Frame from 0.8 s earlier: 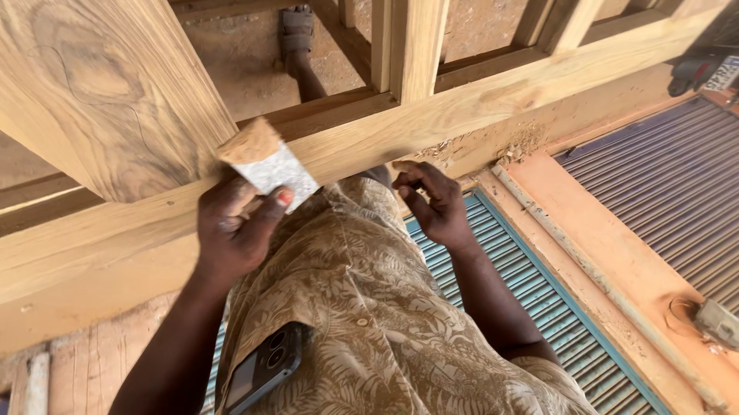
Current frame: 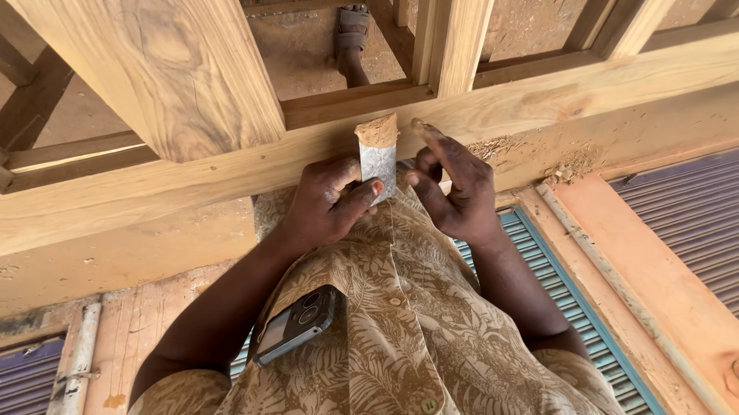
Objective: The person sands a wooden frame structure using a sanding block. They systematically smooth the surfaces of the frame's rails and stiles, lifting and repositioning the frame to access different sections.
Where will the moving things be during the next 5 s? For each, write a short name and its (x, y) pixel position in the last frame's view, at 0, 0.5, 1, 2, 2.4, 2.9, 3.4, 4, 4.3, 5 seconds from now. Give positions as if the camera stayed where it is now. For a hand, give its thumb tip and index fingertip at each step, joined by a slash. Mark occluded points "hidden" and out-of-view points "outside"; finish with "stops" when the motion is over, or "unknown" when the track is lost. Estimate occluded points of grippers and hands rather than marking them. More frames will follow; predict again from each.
metal putty scraper with wood filler: (378, 156) (372, 171) (350, 165) (317, 144) (316, 144) (317, 146) (314, 138) stops
left hand: (378, 185)/(383, 172) (374, 198)/(379, 188) (352, 192)/(358, 179) (317, 175)/(317, 164) (318, 176)/(319, 165) (320, 176)/(316, 167) (319, 171)/(319, 160) stops
right hand: (412, 175)/(423, 129) (393, 197)/(400, 157) (414, 187)/(401, 156) (455, 99)/(447, 79) (444, 126)/(434, 82) (433, 132)/(414, 82) (341, 184)/(335, 120) (369, 184)/(344, 143) (425, 155)/(392, 136) (357, 172)/(335, 140)

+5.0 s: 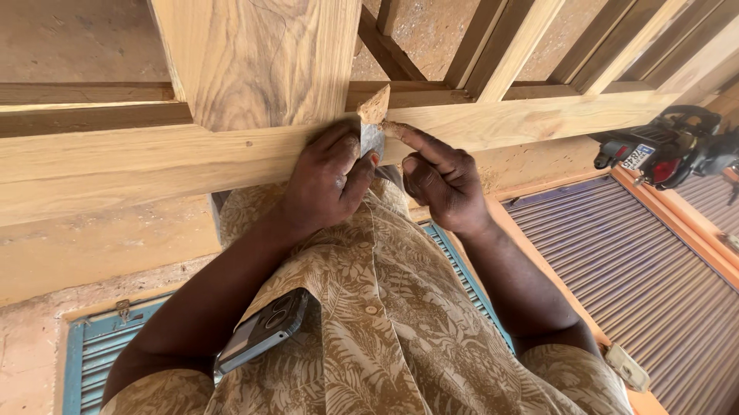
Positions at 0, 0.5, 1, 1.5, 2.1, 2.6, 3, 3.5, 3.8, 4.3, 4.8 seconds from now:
metal putty scraper with wood filler: (373, 124) (375, 125) (375, 124) (377, 130) (379, 136) (380, 136) (383, 137) (381, 140) (383, 138) (375, 135) (444, 146)
left hand: (368, 163)/(370, 151) (371, 161)/(369, 153) (368, 163)/(366, 155) (374, 167)/(367, 159) (375, 173)/(368, 163) (377, 172)/(369, 162) (378, 175)/(371, 164) (376, 173)/(370, 167) (377, 173)/(372, 164) (375, 168)/(372, 157) (442, 167)/(446, 156)
right hand: (412, 164)/(397, 130) (462, 153)/(448, 129) (492, 104)/(476, 93) (496, 83)/(482, 82) (491, 102)/(467, 89) (494, 120)/(482, 96) (492, 114)/(478, 87) (493, 121)/(475, 86) (495, 133)/(482, 94) (512, 159)/(512, 123) (497, 179)/(516, 138)

